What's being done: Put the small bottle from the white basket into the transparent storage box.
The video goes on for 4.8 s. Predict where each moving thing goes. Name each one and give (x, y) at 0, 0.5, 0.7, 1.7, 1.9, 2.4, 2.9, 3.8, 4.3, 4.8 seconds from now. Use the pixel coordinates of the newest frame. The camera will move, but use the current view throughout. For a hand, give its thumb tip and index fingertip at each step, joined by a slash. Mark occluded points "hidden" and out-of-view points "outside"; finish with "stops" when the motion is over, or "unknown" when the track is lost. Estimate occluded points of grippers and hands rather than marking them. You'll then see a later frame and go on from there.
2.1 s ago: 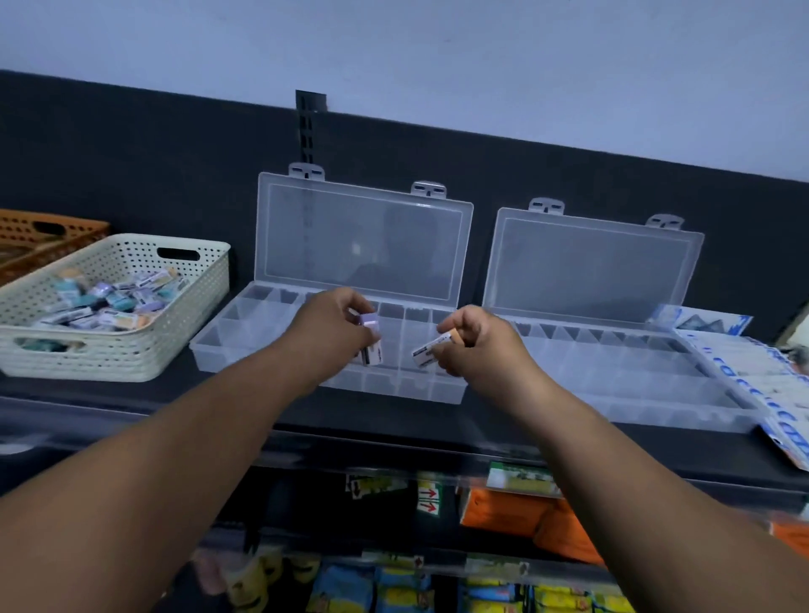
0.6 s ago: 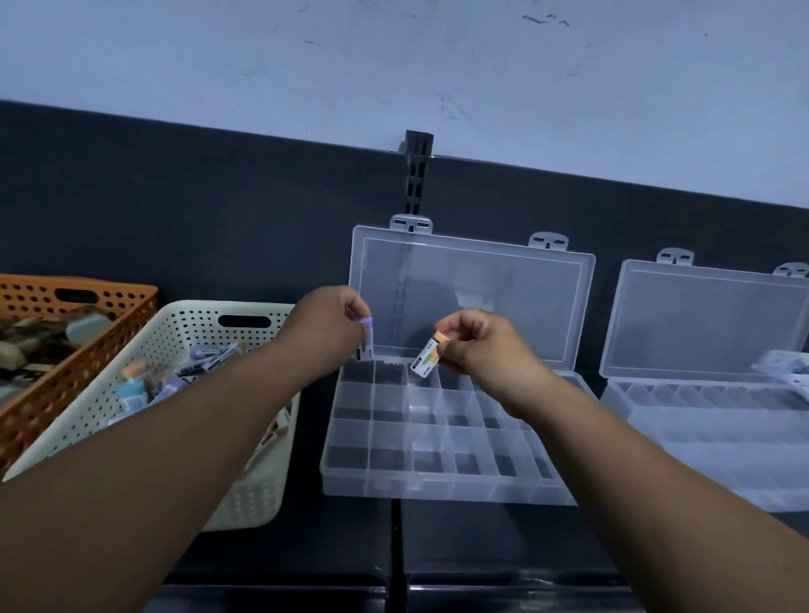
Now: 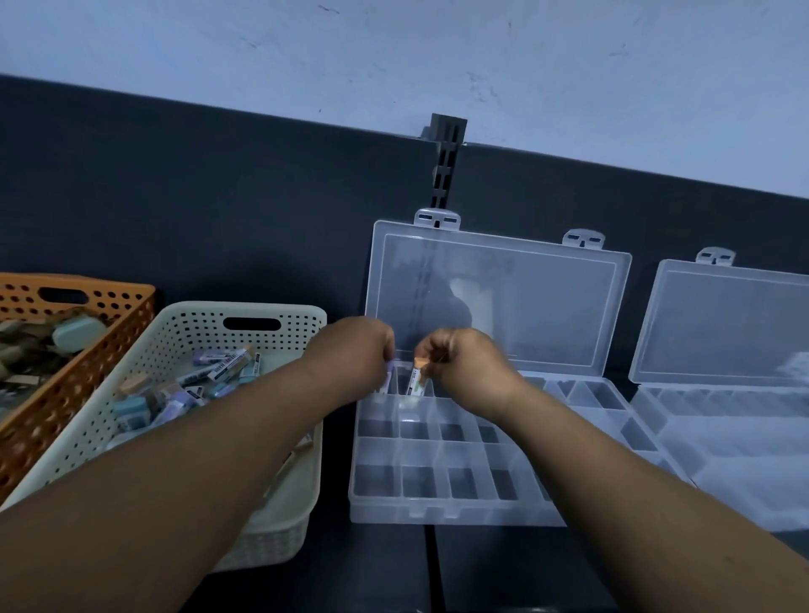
small teal-capped bottle: hidden hidden hidden hidden hidden hidden (242, 332) (467, 349) (455, 380) (449, 382)
small purple-capped bottle: hidden hidden hidden hidden hidden hidden (300, 333) (499, 359) (487, 383) (484, 385)
left hand: (383, 365)/(392, 364) (370, 364)/(379, 364) (375, 365)/(382, 353) (206, 406)/(227, 394) (204, 407)/(205, 405) (200, 379)/(191, 388) (243, 342)/(243, 339) (462, 338)/(468, 342) (449, 366)/(456, 363) (449, 381)/(454, 358)
right hand: (430, 366)/(418, 369) (419, 375)/(414, 372) (424, 377)/(419, 365) (238, 392)/(252, 383) (244, 402)/(244, 377) (236, 399)/(231, 384) (290, 366)/(306, 349) (498, 348)/(500, 353) (492, 375)/(485, 375) (487, 382)/(485, 377)

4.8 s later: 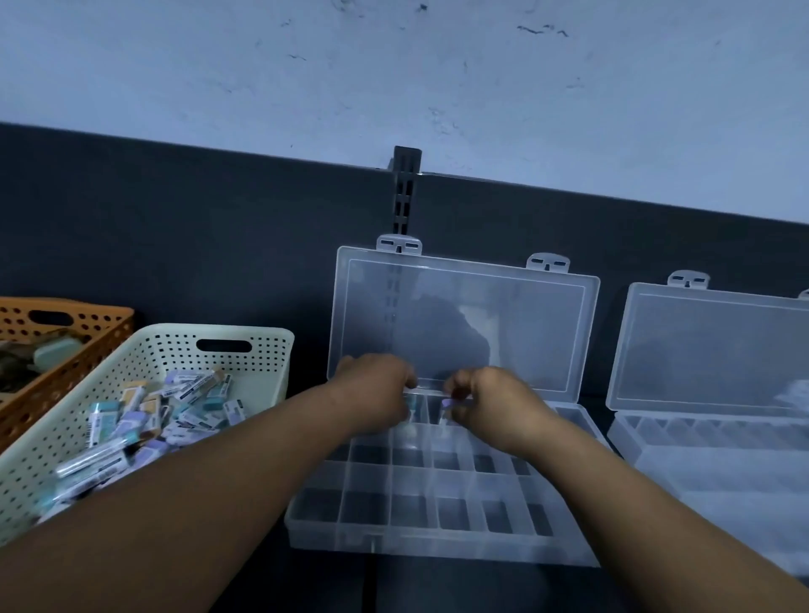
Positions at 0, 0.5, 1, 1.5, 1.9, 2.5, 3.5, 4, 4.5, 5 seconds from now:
small orange-capped bottle: hidden hidden hidden (177, 394) (366, 356) (491, 385) (479, 415) stops
small orange-capped bottle: hidden hidden hidden (255, 364) (481, 370) (531, 388) (519, 421) stops
left hand: (409, 405)/(418, 382) (228, 380)/(238, 352) (157, 477)/(174, 455) (190, 368)/(207, 364) (364, 333)/(373, 340) (481, 361)/(493, 366) (444, 379)/(455, 365) (212, 393)/(221, 379) (185, 430)/(185, 430) (191, 377)/(207, 373)
right hand: (447, 407)/(447, 402) (251, 405)/(250, 376) (215, 452)/(213, 447) (256, 366)/(230, 341) (478, 355)/(479, 353) (538, 380)/(534, 380) (502, 381)/(492, 362) (242, 400)/(234, 387) (246, 427)/(247, 435) (232, 382)/(229, 366)

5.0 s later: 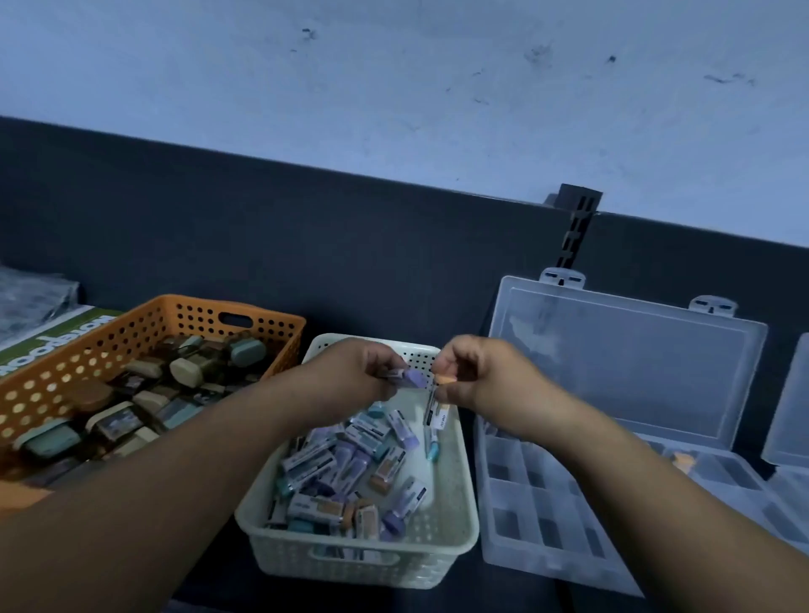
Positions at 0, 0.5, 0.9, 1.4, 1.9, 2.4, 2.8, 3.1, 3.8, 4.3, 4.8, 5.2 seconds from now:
small purple-capped bottle: (406, 378) (576, 382) (719, 408) (738, 450) (713, 472) stops
small orange-capped bottle: (440, 398) (599, 406) (770, 431) (771, 472) (759, 481) stops
small teal-capped bottle: hidden hidden hidden hidden hidden hidden hidden hidden hidden (410, 389) (530, 409) (523, 443)
small purple-capped bottle: hidden hidden hidden hidden hidden hidden hidden hidden hidden (443, 420) (574, 413) (567, 446)
left hand: (395, 390)/(412, 387) (574, 394)/(569, 385) (716, 388)/(709, 394) (747, 431)/(729, 441) (729, 462)/(698, 458) (674, 413)/(664, 395) (487, 380)/(475, 367) (384, 418)/(387, 398) (323, 454)/(333, 449) (426, 411)/(414, 368) (521, 399)/(541, 387) (511, 424)/(528, 414)
right hand: (432, 398)/(437, 384) (587, 395)/(592, 381) (776, 414)/(773, 413) (771, 458)/(766, 462) (753, 474)/(741, 463) (702, 426)/(683, 408) (507, 406)/(492, 388) (400, 434)/(388, 413) (399, 497)/(392, 491) (425, 427)/(444, 407) (553, 411)/(567, 411) (553, 436)/(563, 436)

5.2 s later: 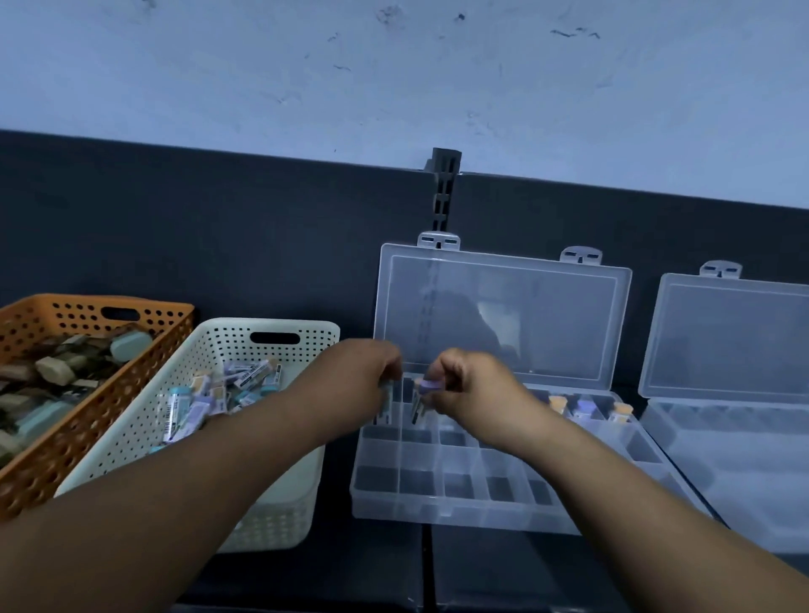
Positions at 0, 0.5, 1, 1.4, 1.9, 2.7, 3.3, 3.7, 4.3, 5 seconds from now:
small teal-capped bottle: (384, 401) (383, 391) (381, 381) (347, 366) (412, 363) (415, 422) stops
small purple-capped bottle: (422, 398) (419, 421) (413, 386) (373, 418) stops
small purple-capped bottle: hidden hidden hidden hidden hidden hidden hidden hidden (231, 372) (423, 356)
small orange-capped bottle: hidden hidden hidden hidden hidden hidden hidden hidden (262, 374) (482, 356)
left hand: (382, 385)/(399, 374) (376, 403)/(394, 398) (370, 363)/(390, 354) (339, 349)/(359, 336) (410, 354)/(414, 338) (385, 400)/(376, 398) (242, 396)/(249, 382) (212, 442)/(225, 434) (241, 375)/(241, 367) (428, 339)/(426, 347)
right hand: (421, 391)/(429, 390) (411, 401)/(420, 412) (412, 373)/(423, 383) (373, 407)/(387, 416) (399, 369)/(410, 352) (420, 414)/(416, 405) (272, 391)/(265, 372) (249, 442)/(258, 436) (266, 393)/(269, 378) (481, 342)/(482, 349)

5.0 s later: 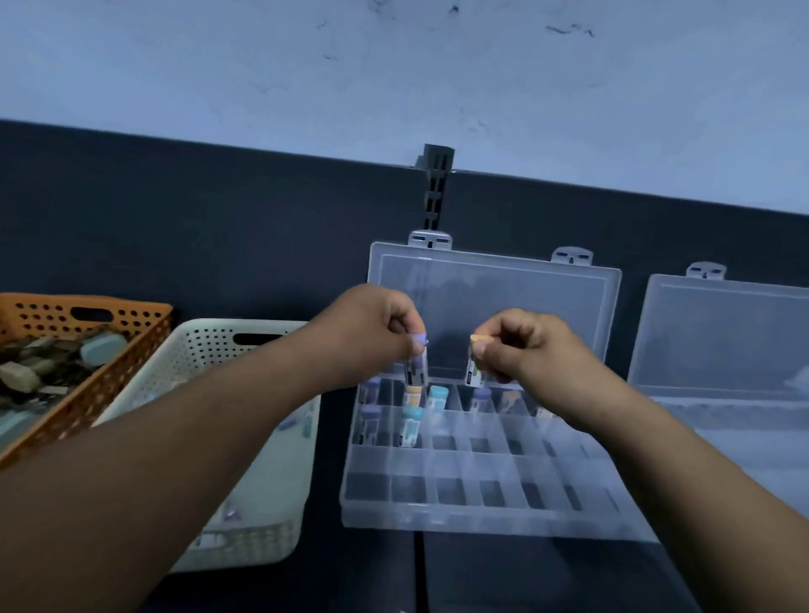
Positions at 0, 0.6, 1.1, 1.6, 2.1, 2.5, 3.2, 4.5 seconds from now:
small purple-capped bottle: (416, 360) (452, 412) (441, 427) (440, 424) stops
small orange-capped bottle: (477, 360) (488, 423) stops
small teal-capped bottle: hidden hidden hidden hidden hidden hidden (130, 354) (502, 358)
small teal-capped bottle: hidden hidden hidden hidden hidden hidden (214, 375) (570, 381)
left hand: (421, 343)/(418, 351) (462, 398)/(463, 397) (446, 412)/(445, 412) (309, 363)/(311, 350) (209, 433)/(230, 413) (181, 414)/(195, 392) (154, 342)/(167, 325) (487, 341)/(492, 335)
right hand: (474, 345)/(476, 353) (483, 405)/(484, 408) (482, 416)/(485, 412) (339, 388)/(337, 376) (237, 412)/(239, 401) (248, 419)/(256, 416) (237, 382)/(239, 383) (569, 365)/(567, 371)

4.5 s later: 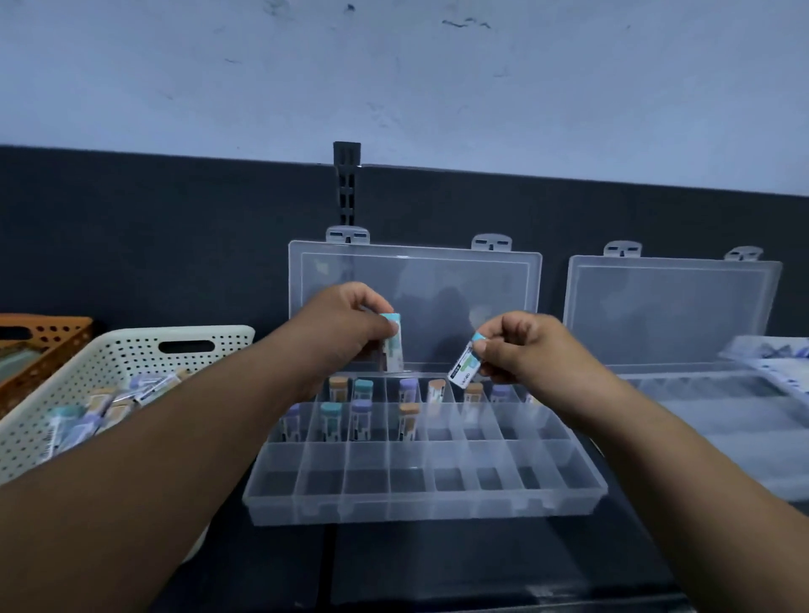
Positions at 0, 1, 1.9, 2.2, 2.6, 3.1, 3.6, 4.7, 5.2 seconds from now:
small teal-capped bottle: (392, 343) (273, 451) (278, 476) (271, 484) stops
small teal-capped bottle: (468, 361) (315, 459) (318, 468) (316, 474) stops
small purple-capped bottle: hidden hidden hidden hidden hidden hidden hidden (238, 337) (345, 364)
small purple-capped bottle: hidden hidden hidden hidden hidden hidden hidden (273, 342) (387, 365)
left hand: (390, 329)/(392, 322) (275, 435)/(285, 432) (262, 441)/(278, 438) (267, 453)/(281, 442) (188, 380)/(196, 368) (74, 416)/(114, 395) (87, 435)/(101, 427) (228, 332)/(224, 327) (344, 348)/(343, 347)
right hand: (475, 348)/(472, 353) (311, 440)/(310, 441) (320, 449)/(321, 451) (315, 469)/(312, 453) (236, 401)/(249, 398) (122, 432)/(126, 417) (140, 453)/(134, 441) (294, 327)/(289, 329) (398, 351)/(397, 355)

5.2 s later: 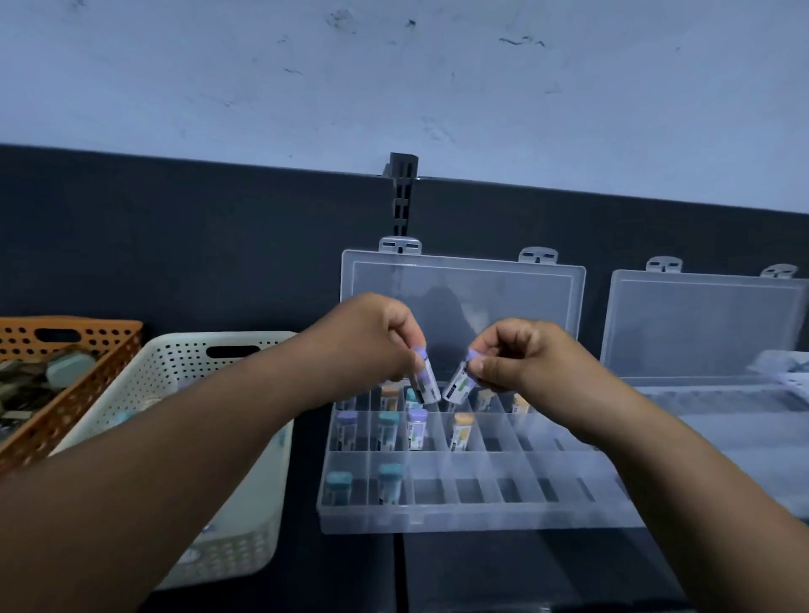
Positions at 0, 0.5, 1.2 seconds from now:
small purple-capped bottle: (425, 377) (440, 463) (425, 488)
small purple-capped bottle: (463, 378) (478, 467) (478, 480)
left hand: (419, 361)/(420, 360) (449, 440)/(457, 440) (438, 459)/(444, 431)
right hand: (471, 364)/(470, 368) (468, 452)/(477, 456) (468, 454)/(469, 437)

